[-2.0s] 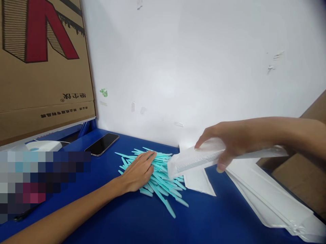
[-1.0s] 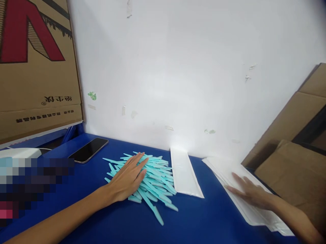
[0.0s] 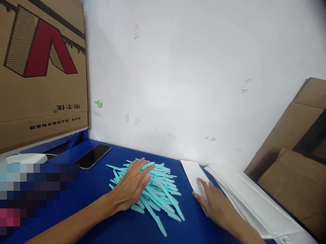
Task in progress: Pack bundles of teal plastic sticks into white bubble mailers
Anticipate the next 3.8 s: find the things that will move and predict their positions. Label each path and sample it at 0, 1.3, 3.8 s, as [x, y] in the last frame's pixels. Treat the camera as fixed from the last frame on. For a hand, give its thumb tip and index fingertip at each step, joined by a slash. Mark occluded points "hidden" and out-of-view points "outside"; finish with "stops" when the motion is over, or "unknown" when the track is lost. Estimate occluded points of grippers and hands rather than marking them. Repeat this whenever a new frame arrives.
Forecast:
white bubble mailer: hidden [190, 171] [250, 196]

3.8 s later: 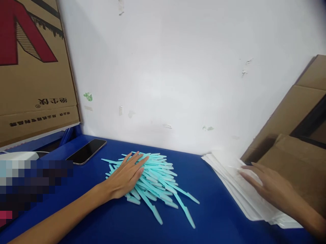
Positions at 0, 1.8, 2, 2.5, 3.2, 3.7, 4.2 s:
white bubble mailer: [244, 182] [254, 185] stops
teal plastic stick: [184, 208] [184, 208] [184, 208] [182, 185] [188, 180] [192, 196] [199, 188]
teal plastic stick: [183, 192] [183, 192] [183, 192] [183, 192] [183, 192] [195, 198] [205, 186]
left hand: [144, 171]/[150, 157] [140, 163]/[144, 160] [138, 156]/[142, 151] [153, 188]/[164, 183] [152, 192]/[167, 188] [151, 189]/[166, 188] [152, 189]/[167, 188]
right hand: [242, 175]/[240, 171] [187, 196]/[183, 178] [183, 225]/[179, 184] [188, 188]/[190, 188] [196, 181]/[197, 183] [198, 201]/[202, 201] [212, 193]/[211, 198]

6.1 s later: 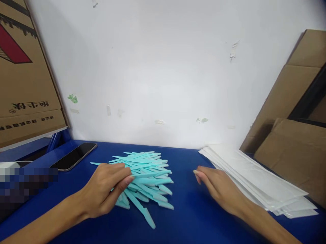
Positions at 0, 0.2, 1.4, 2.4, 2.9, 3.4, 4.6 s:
teal plastic stick: [145, 181] [167, 229] outside stops
teal plastic stick: [145, 175] [169, 222] outside stops
left hand: [129, 181]/[124, 194] [138, 213]/[134, 225] [138, 214]/[138, 211] unknown
right hand: [197, 175]/[202, 189] [191, 181]/[188, 186] [181, 207]/[174, 210] [180, 211]/[174, 215] [180, 211]/[176, 214] [186, 201]/[177, 176] [167, 179]/[153, 174]

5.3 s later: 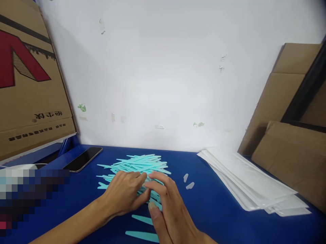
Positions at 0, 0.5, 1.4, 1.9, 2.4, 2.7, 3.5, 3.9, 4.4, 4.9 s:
bundle of teal plastic sticks: [148, 182] [147, 179] [170, 158] [175, 176] [178, 191] [186, 190] [188, 188] [203, 182] [199, 174] [202, 167]
left hand: [145, 184]/[142, 186] [144, 183]/[138, 191] [167, 136]/[170, 147] [174, 183]/[166, 178] [182, 199]/[169, 209] [188, 193]/[175, 208] [186, 194]/[177, 203] [165, 169]/[159, 181] [181, 180]/[181, 184] [182, 187]/[176, 197]
right hand: [153, 206]/[146, 186] [156, 195]/[152, 176] [174, 163]/[178, 178] [178, 177]/[186, 185] [184, 189]/[199, 204] [187, 186]/[198, 208] [190, 184]/[198, 204] [207, 179]/[217, 195] [202, 170]/[210, 188] [208, 169]/[213, 181]

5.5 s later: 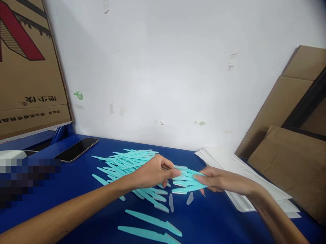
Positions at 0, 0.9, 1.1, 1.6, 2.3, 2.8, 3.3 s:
bundle of teal plastic sticks: [191, 181] [190, 179] [201, 175] [194, 183] [205, 185] [213, 170] [195, 166]
left hand: [185, 173]/[175, 184] [184, 175]/[176, 188] [177, 165]/[172, 176] [184, 181]/[177, 192] [181, 185]/[181, 186] [176, 173]/[170, 183] [174, 171]/[173, 177]
right hand: [196, 177]/[204, 197] [198, 176]/[204, 196] [204, 172]/[211, 191] [201, 178]/[207, 198] [210, 180]/[221, 200] [216, 168]/[221, 185] [199, 164]/[203, 178]

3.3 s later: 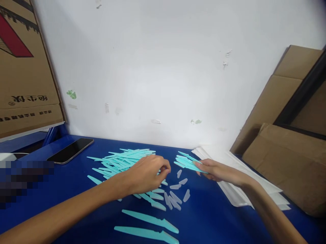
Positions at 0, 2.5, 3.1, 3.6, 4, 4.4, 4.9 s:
bundle of teal plastic sticks: [192, 163] [133, 219] [150, 224] stops
bundle of teal plastic sticks: hidden hidden [143, 196] [141, 193] [142, 194] [142, 186] [148, 162]
left hand: [171, 169]/[169, 175] [83, 201]/[111, 189] [110, 200]/[132, 192] [125, 195]/[126, 193] [124, 191]/[127, 190] [123, 193]/[126, 179] [143, 165]/[147, 160]
right hand: [195, 162]/[199, 175] [135, 230]/[142, 212] [153, 212]/[158, 196] [152, 205]/[156, 194] [153, 204]/[158, 191] [160, 181]/[158, 163] [163, 141]/[148, 144]

